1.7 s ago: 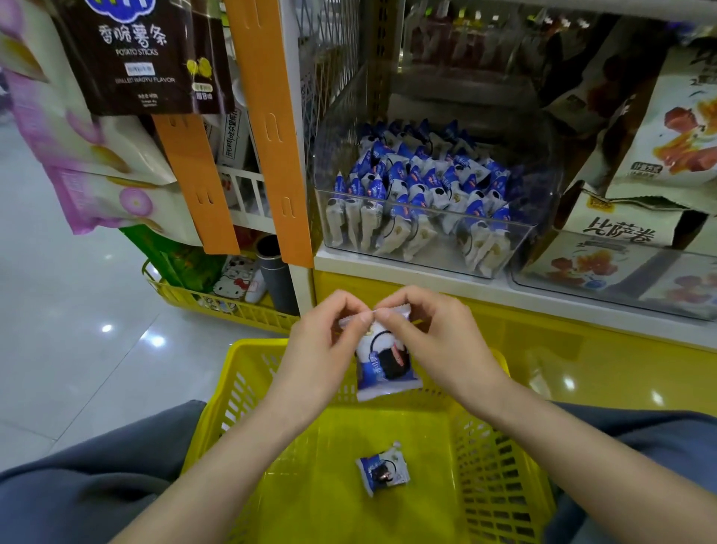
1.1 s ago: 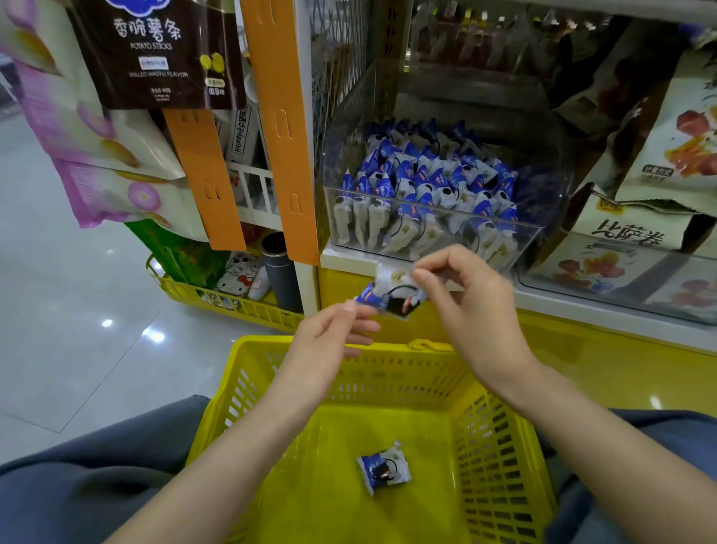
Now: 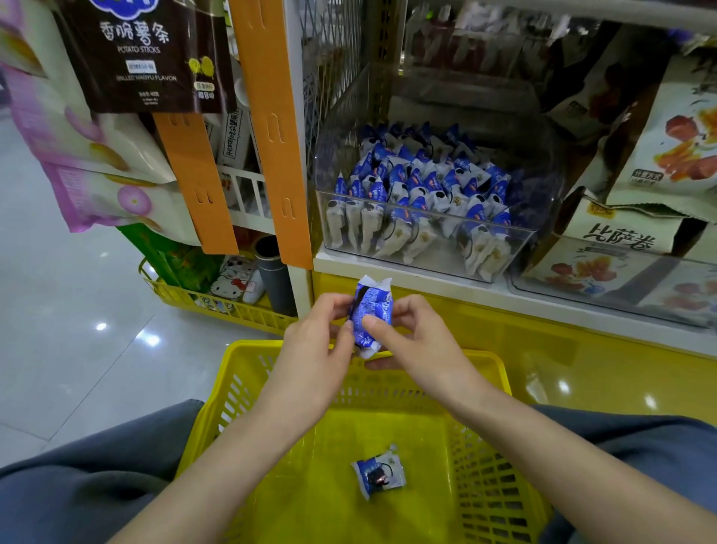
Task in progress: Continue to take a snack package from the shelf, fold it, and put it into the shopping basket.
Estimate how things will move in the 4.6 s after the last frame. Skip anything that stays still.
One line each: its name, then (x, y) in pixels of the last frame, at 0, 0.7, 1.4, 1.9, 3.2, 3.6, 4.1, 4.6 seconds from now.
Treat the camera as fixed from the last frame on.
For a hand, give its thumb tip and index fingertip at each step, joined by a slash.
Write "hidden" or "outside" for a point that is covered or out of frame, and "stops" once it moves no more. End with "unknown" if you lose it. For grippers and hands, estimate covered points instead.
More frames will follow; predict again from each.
blue and white snack packet: (371, 315) (359, 334) (363, 319) (386, 360) (455, 211) hidden hidden hidden
blue and white snack packet: hidden hidden hidden hidden hidden hidden (468, 195) (485, 278)
left hand: (353, 317)/(364, 298) (344, 307)/(339, 320) (383, 322)/(375, 302) (381, 349)/(390, 342) (408, 218)/(411, 208) (408, 222)/(413, 208) (415, 224)/(419, 209) (447, 306)/(463, 305)
right hand: (361, 317)/(378, 315) (348, 341)/(363, 328) (357, 338)/(372, 319) (379, 372)/(392, 333) (432, 212)/(454, 217) (454, 182)/(455, 185) (460, 200)/(461, 205) (519, 241)/(517, 246)

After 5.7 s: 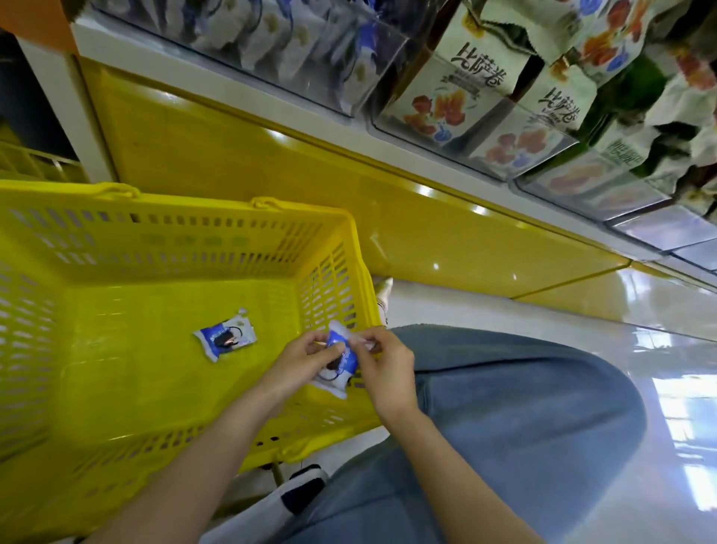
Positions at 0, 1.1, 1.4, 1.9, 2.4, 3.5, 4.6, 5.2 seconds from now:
blue and white snack packet: (337, 360) (330, 358) (342, 353) (335, 325) (336, 323) (341, 337) (345, 342) (352, 301)
left hand: (342, 342)/(341, 343) (338, 321)/(339, 327) (340, 324)/(332, 318) (331, 311)/(344, 311) (338, 313)/(332, 305) (331, 317)/(316, 291) (332, 317)/(334, 316) (347, 285)/(359, 277)
right hand: (355, 337)/(352, 342) (337, 336)/(338, 339) (352, 326)/(353, 335) (341, 349)/(340, 343) (338, 329)/(346, 306) (345, 332)/(349, 323) (339, 335)/(353, 325) (364, 296)/(349, 299)

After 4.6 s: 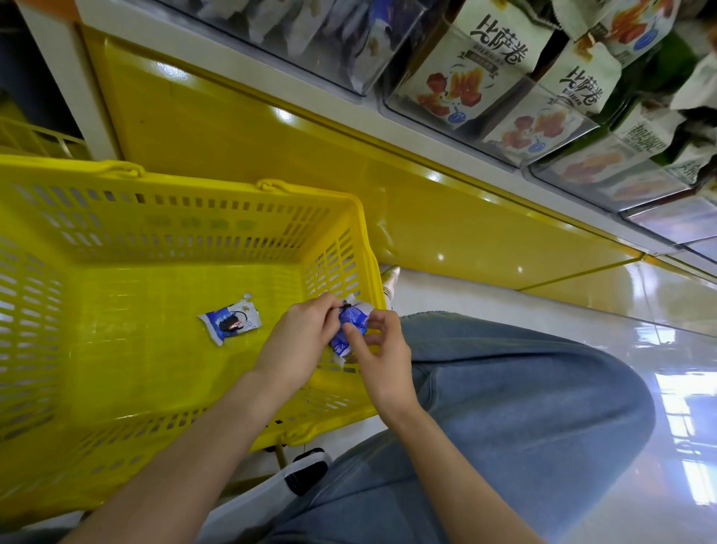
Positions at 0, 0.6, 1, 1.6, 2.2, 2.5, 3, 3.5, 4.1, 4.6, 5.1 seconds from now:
blue and white snack packet: (351, 329) (359, 287) (428, 119) outside outside hidden hidden hidden hidden hidden hidden
blue and white snack packet: hidden hidden hidden hidden hidden hidden hidden hidden hidden outside (329, 145)
left hand: (338, 303)/(341, 302) (355, 271)/(367, 263) (389, 95)/(391, 57) outside outside outside outside outside outside outside (321, 152)/(321, 136)
right hand: (346, 321)/(359, 312) (371, 283)/(356, 285) (437, 123)/(432, 117) outside outside outside outside outside outside outside (345, 151)/(348, 99)

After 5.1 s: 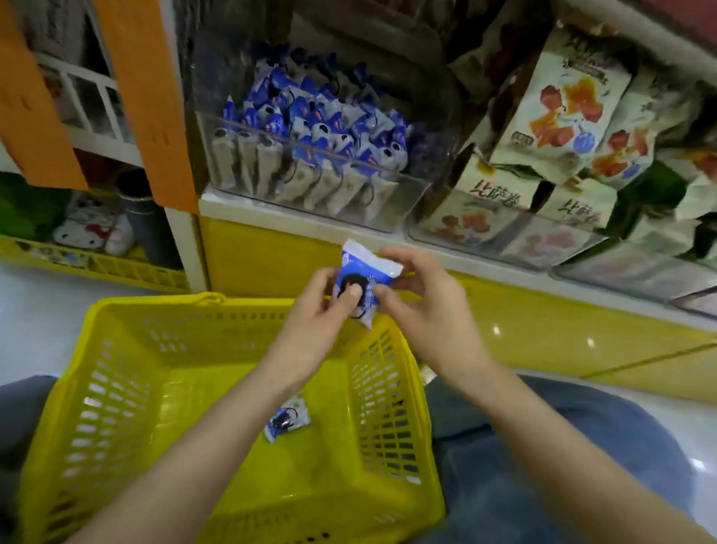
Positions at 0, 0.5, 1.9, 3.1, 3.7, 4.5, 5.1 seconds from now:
blue and white snack packet: (363, 282) (338, 431) (322, 433) (334, 420) (320, 415) (327, 423) (330, 398)
left hand: (357, 286)/(357, 273) (337, 403)/(336, 413) (314, 405)/(321, 409) (330, 421)/(320, 404) (317, 404)/(326, 404) (321, 403)/(316, 415) (311, 380)/(325, 390)
right hand: (375, 286)/(376, 250) (349, 400)/(345, 408) (318, 435)/(327, 418) (351, 399)/(355, 405) (321, 419)/(331, 392) (342, 406)/(327, 398) (335, 399)/(336, 387)

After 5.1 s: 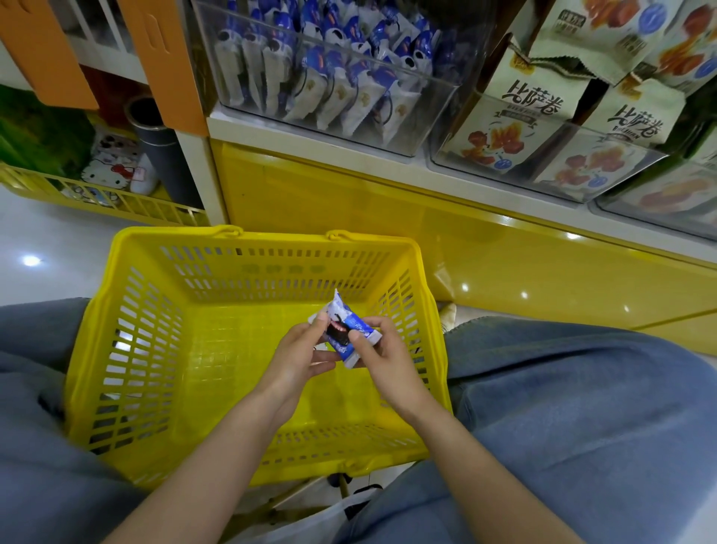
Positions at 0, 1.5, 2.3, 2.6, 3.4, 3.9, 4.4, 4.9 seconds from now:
blue and white snack packet: (345, 330) outside (400, 53) (399, 52) (407, 59) hidden hidden hidden
left hand: (326, 311)/(340, 322) (361, 57)/(354, 32) (350, 69)/(355, 30) (353, 70)/(357, 37) (412, 77)/(396, 68) (271, 62)/(276, 36) (256, 54)/(271, 32) (261, 88)/(273, 23)
right hand: (350, 331)/(351, 321) outside (392, 61)/(402, 50) (389, 37)/(392, 54) (399, 72)/(408, 60) outside outside outside

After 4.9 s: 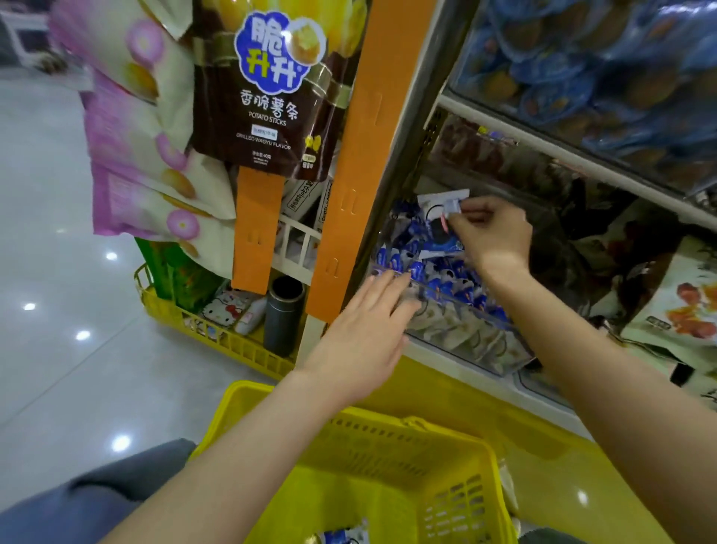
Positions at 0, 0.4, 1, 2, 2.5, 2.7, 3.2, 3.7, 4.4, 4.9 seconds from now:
blue and white snack packet: (444, 220) (431, 374) outside outside outside outside outside outside outside outside
left hand: (408, 326)/(425, 286) (392, 396)/(397, 389) outside outside outside outside outside outside outside outside
right hand: (451, 208)/(457, 203) (434, 365)/(447, 344) outside outside outside outside outside outside outside outside

